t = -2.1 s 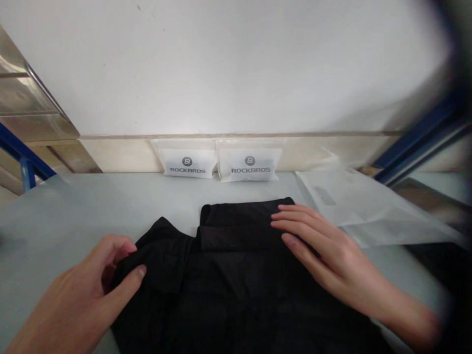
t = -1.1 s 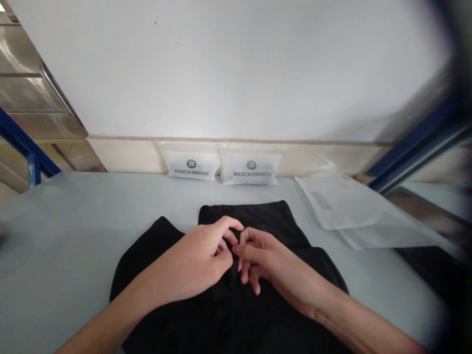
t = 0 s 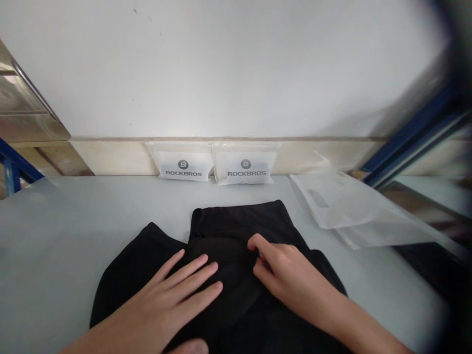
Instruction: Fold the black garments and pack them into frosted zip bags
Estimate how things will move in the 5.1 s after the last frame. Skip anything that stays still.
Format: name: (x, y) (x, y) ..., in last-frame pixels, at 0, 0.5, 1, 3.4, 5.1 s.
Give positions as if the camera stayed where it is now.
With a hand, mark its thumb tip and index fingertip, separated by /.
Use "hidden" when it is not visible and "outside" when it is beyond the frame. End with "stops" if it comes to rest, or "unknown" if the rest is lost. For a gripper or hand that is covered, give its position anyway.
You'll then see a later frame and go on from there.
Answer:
black fabric garment: (247, 293) (252, 273) (271, 298) (254, 280) (245, 232)
left hand: (197, 328)/(222, 286) (193, 255)/(221, 255) (225, 279)/(235, 243) (232, 308)/(242, 303) (229, 230)/(245, 238)
right hand: (263, 257)/(248, 252) (200, 328)/(203, 295) (310, 267)/(296, 239) (277, 309)/(275, 320) (256, 229)/(247, 229)

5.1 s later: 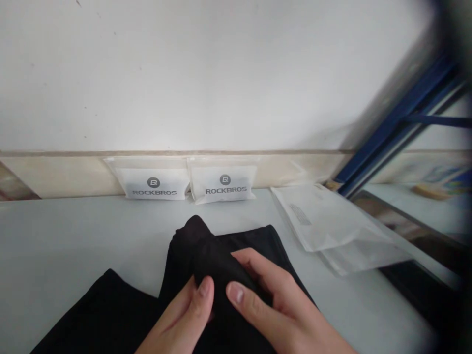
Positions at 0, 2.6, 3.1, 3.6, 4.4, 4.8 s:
black fabric garment: (220, 275) hidden hidden (230, 274) (233, 326) (230, 337)
frosted zip bag with printed text: (328, 218) (232, 297) (189, 314) (218, 290) (215, 331) (216, 332)
right hand: (229, 280)/(219, 276) (252, 293)/(231, 240) outside/(191, 277) (232, 297)/(216, 265) (253, 243)/(229, 267) (237, 276)/(240, 287)

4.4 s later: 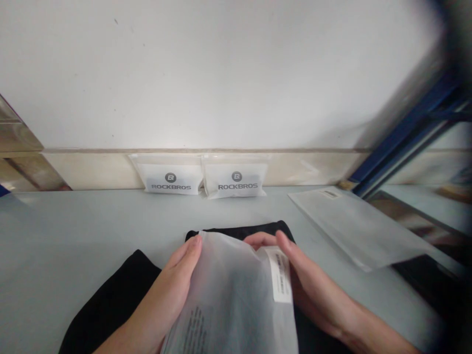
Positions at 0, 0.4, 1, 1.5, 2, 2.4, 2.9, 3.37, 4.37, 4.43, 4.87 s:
black fabric garment: (247, 305) (245, 313) (232, 277) (167, 194) stops
black fabric garment: (125, 300) (125, 300) (125, 300) (125, 300) (125, 300) (242, 298) (238, 310) (246, 338) (253, 344) (253, 342) (251, 329)
frosted zip bag with printed text: (232, 305) (234, 306) (225, 268) (166, 184) (168, 180) stops
left hand: (206, 238)/(215, 243) (210, 236)/(212, 250) (194, 228)/(196, 247) (121, 173)/(120, 179) (166, 191)/(174, 188) (207, 252)/(219, 239) (195, 230)/(194, 227) (171, 282)/(193, 300) outside unknown
right hand: (268, 230)/(245, 251) (253, 257)/(255, 269) (210, 199)/(224, 218) (206, 163)/(211, 175) (241, 197)/(234, 193) (268, 231)/(255, 225) (287, 224)/(269, 218) (331, 295)/(300, 284) outside/(314, 308) unknown

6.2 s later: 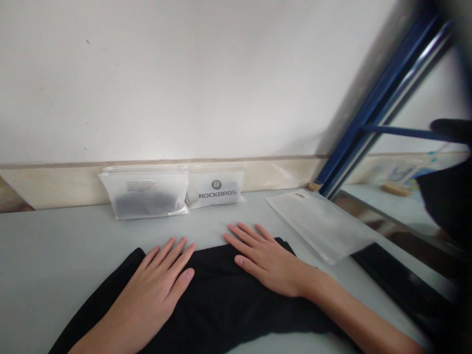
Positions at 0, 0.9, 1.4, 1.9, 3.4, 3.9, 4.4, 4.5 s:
black fabric garment: (218, 297) (215, 302) (218, 299) (199, 300) outside (233, 347) (229, 316) (229, 333)
left hand: (190, 273)/(196, 248) (150, 309)/(147, 326) (103, 324)/(77, 338) (112, 270)/(112, 265) unknown
right hand: (236, 260)/(223, 236) (264, 230)/(252, 226) (275, 220)/(263, 220) (221, 311)/(200, 275) (269, 350)/(250, 292) (269, 351)/(247, 298) (220, 234)/(210, 227) (223, 232)/(214, 220)

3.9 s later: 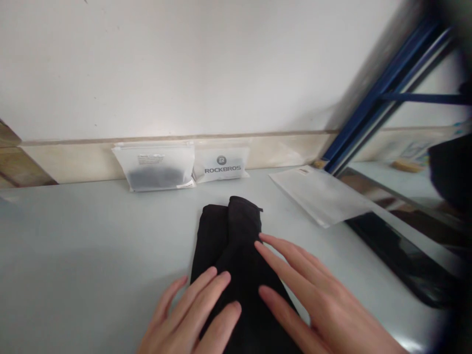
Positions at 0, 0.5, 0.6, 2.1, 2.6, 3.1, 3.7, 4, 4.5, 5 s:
black fabric garment: (237, 275) (234, 259) (234, 271) (234, 275) (237, 275) (235, 277) (227, 249) (223, 253) (227, 230) (227, 237)
left hand: (233, 340)/(238, 305) (247, 292)/(255, 281) (217, 223)/(222, 215) (241, 230)/(240, 220) unknown
right hand: (266, 277)/(250, 244) (227, 201)/(217, 196) (230, 199)/(221, 190) (233, 192)/(227, 184) (218, 203)/(211, 200) (214, 205)/(214, 197) (217, 219)/(210, 207) (223, 211)/(214, 200) (247, 278)/(242, 260) (259, 255)/(244, 245)

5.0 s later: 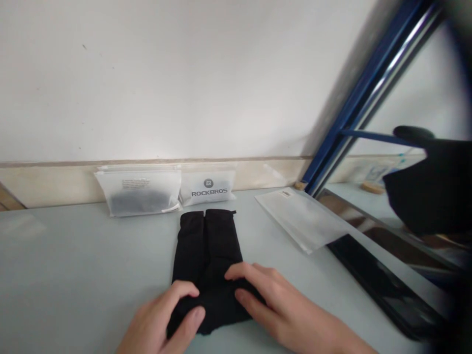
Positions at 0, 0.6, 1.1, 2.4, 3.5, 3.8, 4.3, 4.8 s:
black fabric garment: (210, 270) (208, 260) (206, 245) (216, 265) (196, 282) (214, 280) (206, 289) (199, 286)
frosted zip bag with barcode: (301, 217) (301, 217) (301, 217) (301, 217) (275, 232) (238, 258) (244, 232) (238, 254)
left hand: (195, 304)/(199, 295) (201, 307)/(209, 285) (192, 244)/(191, 246) (199, 251)/(205, 249) (199, 243)/(209, 244) (214, 255)/(220, 239) (211, 253)/(217, 244) (207, 249)/(211, 238)
right hand: (243, 291)/(226, 280) (237, 288)/(227, 286) (222, 270)/(213, 268) (214, 243)/(208, 239) (255, 227)/(259, 237) (220, 259)/(208, 254) (230, 228)/(233, 236) (216, 256)/(220, 273)

